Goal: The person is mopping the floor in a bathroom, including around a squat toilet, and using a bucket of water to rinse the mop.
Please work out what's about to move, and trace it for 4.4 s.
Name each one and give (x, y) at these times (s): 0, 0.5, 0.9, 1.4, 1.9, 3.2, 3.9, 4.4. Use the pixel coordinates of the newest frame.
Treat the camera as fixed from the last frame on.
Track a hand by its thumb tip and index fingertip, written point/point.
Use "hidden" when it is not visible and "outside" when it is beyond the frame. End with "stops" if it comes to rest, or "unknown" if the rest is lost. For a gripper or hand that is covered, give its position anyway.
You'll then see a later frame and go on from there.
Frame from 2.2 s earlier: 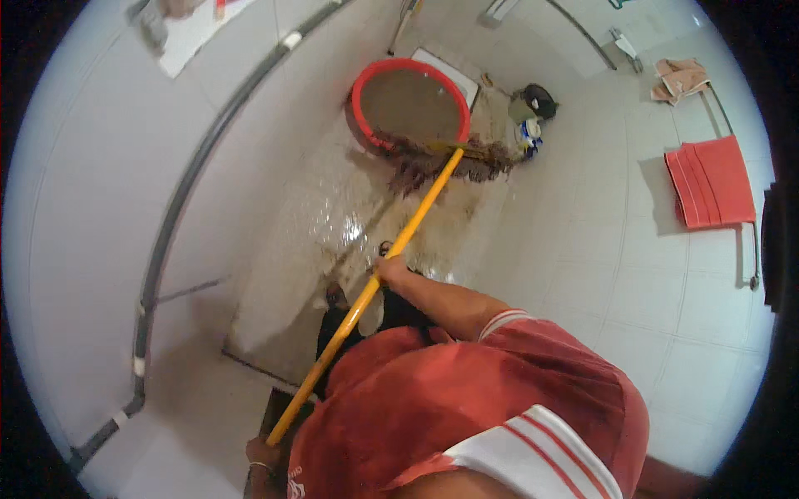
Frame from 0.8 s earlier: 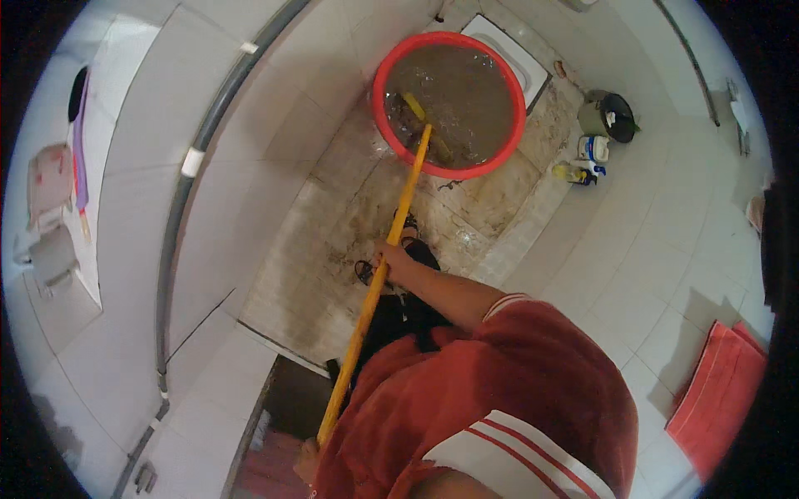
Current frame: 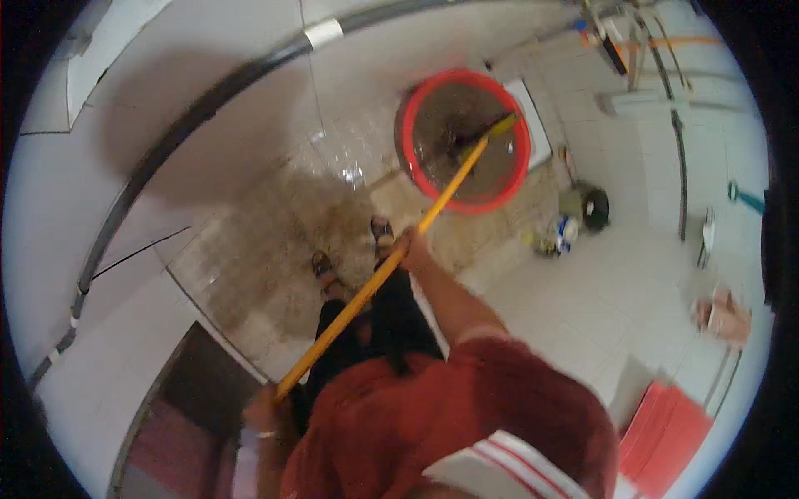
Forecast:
mop with yellow handle: (412, 237) (421, 231) (427, 229) (433, 225) (414, 248) (447, 210) (449, 262) (443, 297)
left hand: (284, 410)/(273, 402) (297, 396)/(289, 390) (297, 396)/(293, 390) (306, 396)/(297, 388) (321, 427)/(311, 420) (363, 364)/(351, 361) (273, 403)/(262, 397) (240, 379)/(234, 375)
right hand: (400, 234)/(400, 246) (411, 229)/(414, 241) (414, 232)/(414, 242) (419, 229)/(422, 240) (402, 245)/(404, 250) (441, 196)/(443, 200) (417, 265)/(418, 273) (416, 291)/(412, 299)

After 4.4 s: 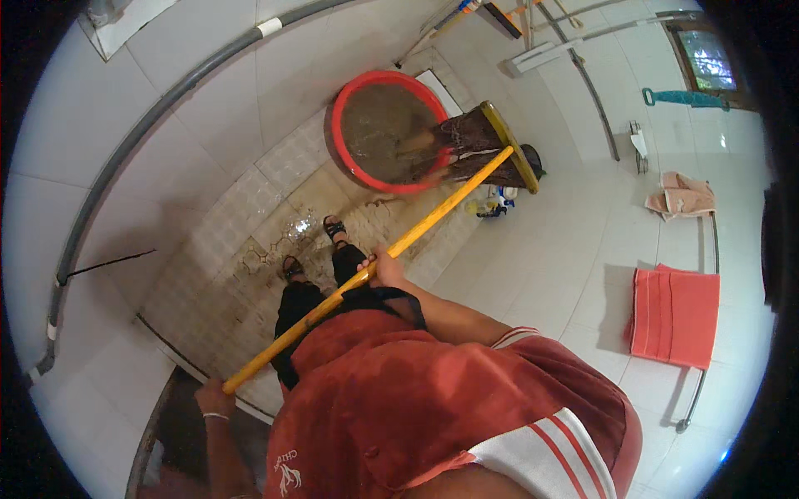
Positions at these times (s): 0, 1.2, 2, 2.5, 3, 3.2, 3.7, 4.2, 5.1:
mop with yellow handle: (402, 245) (418, 232) (378, 237) (386, 229) (397, 226) (401, 223) (404, 217) (399, 222) (394, 216)
red plastic basin: (390, 131) (390, 131) (392, 133) (403, 134) (417, 134) (419, 131) (423, 127) (423, 146) (419, 132)
left hand: (228, 387)/(221, 384) (316, 251)/(306, 246) (317, 190)/(310, 189) (313, 198)/(304, 197) (330, 200)/(319, 202) (335, 199)/(325, 200) (341, 195)/(333, 194) stops
right hand: (375, 246)/(374, 254) (410, 228)/(403, 230) (350, 182)/(343, 180) (370, 187)/(365, 193) (395, 184)/(390, 191) (402, 180)/(397, 185) (413, 170)/(408, 175) (435, 199)/(429, 203) (403, 183)/(399, 189)

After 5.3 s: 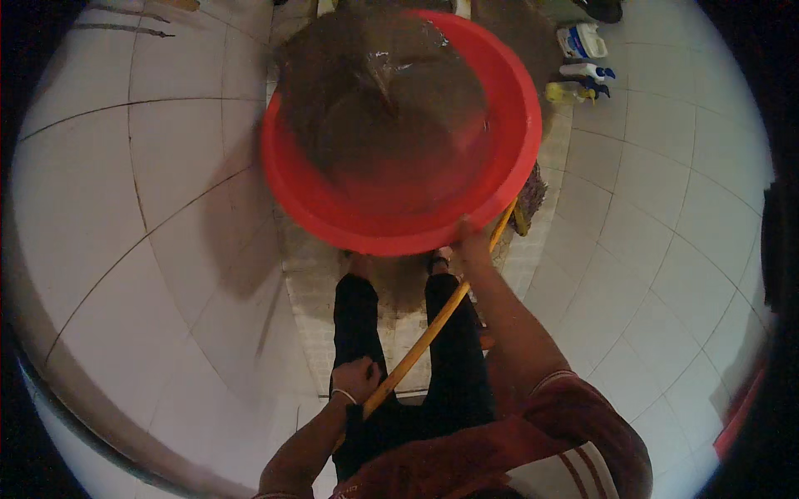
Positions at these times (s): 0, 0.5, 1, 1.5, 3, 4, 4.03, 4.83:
mop with yellow handle: (457, 297) (473, 294) (466, 292) (458, 298) (462, 299) (459, 294) stops
red plastic basin: (401, 131) (393, 112) (375, 94) (389, 110) (496, 60) (461, 42) (451, 48) (354, 100)
left hand: (378, 366)/(371, 370) (382, 376)/(375, 377) (381, 364)/(374, 366) (377, 369)/(371, 371) (380, 351)/(373, 351) stops
right hand: (464, 219)/(468, 215) (424, 216)/(427, 206) (425, 182)/(420, 182) (441, 204)/(442, 205) (539, 7)/(553, 25) outside outside (390, 116)/(388, 106)

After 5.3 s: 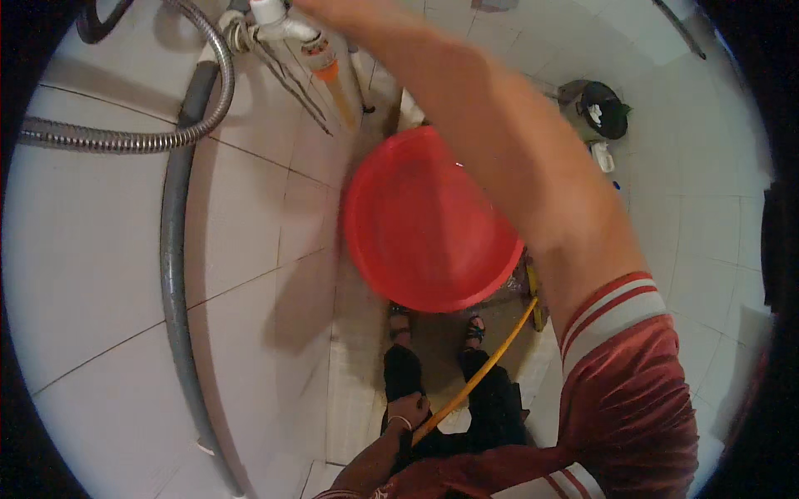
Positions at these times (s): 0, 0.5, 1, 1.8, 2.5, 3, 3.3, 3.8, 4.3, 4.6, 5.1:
mop with yellow handle: (493, 359) (494, 363) (493, 362) (491, 364) (489, 363) (489, 363) (491, 364) (489, 363) (483, 369) (477, 374) (498, 358)
red plastic basin: (434, 220) (434, 220) (434, 220) (434, 220) (434, 220) (434, 220) (434, 220) (434, 220) (434, 220) (423, 223) (487, 195)
short yellowish hose: (342, 102) (342, 102) (374, 92) (382, 102) (392, 148) (396, 168) (440, 165) (398, 135) (354, 107) stops
white plastic tap: (280, 20) (320, 31) hidden hidden hidden hidden hidden hidden hidden hidden (306, 22)
left hand: (431, 400)/(423, 401) (431, 402)/(424, 405) (431, 399)/(425, 404) (430, 398)/(424, 403) (429, 398)/(424, 402) (429, 396)/(423, 402) (428, 399)/(423, 404) (428, 399)/(423, 404) (431, 406)/(424, 410) (401, 427)/(395, 428) (423, 396)/(416, 401)
right hand: outside outside (370, 120)/(374, 115) (374, 117)/(385, 111) (381, 131)/(391, 134) (379, 139)/(390, 144) (389, 142)/(398, 134) (402, 121)/(413, 113) (484, 263)/(488, 261) (457, 299)/(452, 300) (553, 222)/(554, 217)

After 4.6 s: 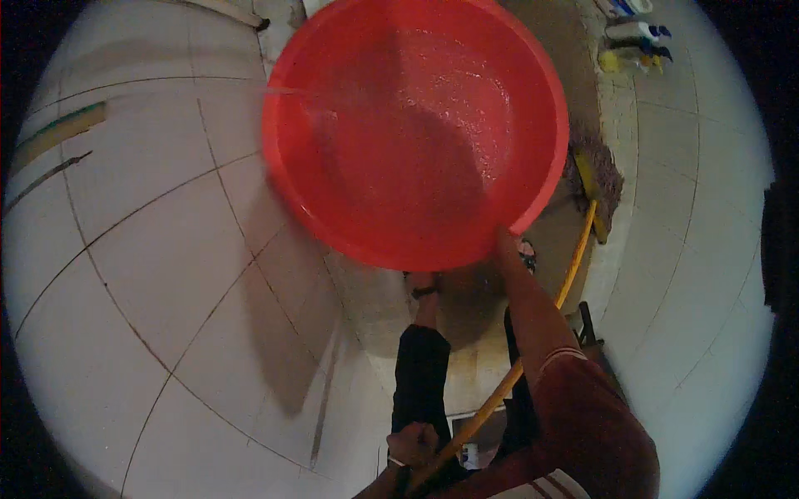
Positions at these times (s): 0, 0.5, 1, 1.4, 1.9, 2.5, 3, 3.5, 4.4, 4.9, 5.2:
mop with yellow handle: (534, 343) (559, 346) (552, 358) (554, 357) (548, 352) (559, 334) (581, 394) (613, 343) (501, 419) (594, 456) (666, 480)
red plastic basin: (415, 128) (471, 53) hidden outside (448, 86) (427, 90) stops
left hand: (433, 432)/(427, 431) (450, 408)/(443, 411) (464, 399)/(456, 398) (463, 401)/(456, 400) (459, 411)/(455, 410) (469, 435)/(450, 437) outside outside outside unknown
right hand: (499, 222)/(494, 218) (654, 107)/(645, 91) unknown

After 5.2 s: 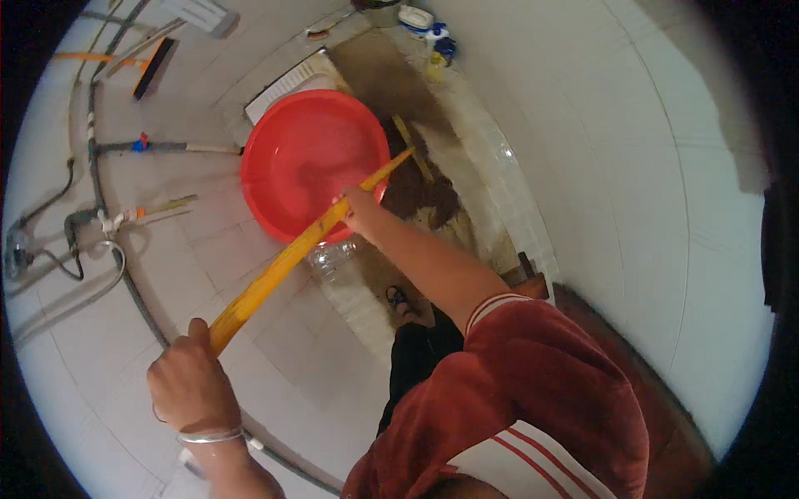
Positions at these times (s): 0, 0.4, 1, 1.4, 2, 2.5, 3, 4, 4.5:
mop with yellow handle: (340, 210) (392, 274) (449, 369) (457, 377) (426, 386) (385, 366) (449, 321) (311, 159) (283, 70)
left hand: (199, 354)/(200, 348) (375, 437)/(367, 435) (462, 482)/(454, 481) (482, 488)/(477, 488) (478, 483)/(475, 481) (425, 490)/(422, 487) (430, 449)/(422, 441) (224, 346)/(209, 324) (177, 132)/(174, 124)
right hand: (344, 188)/(345, 189) (382, 252)/(384, 252) (445, 363)/(448, 368) (467, 402)/(473, 397) (448, 415)/(453, 404) (385, 366)/(391, 361) (441, 310)/(444, 312) (321, 152)/(325, 157) (316, 73)/(315, 75)

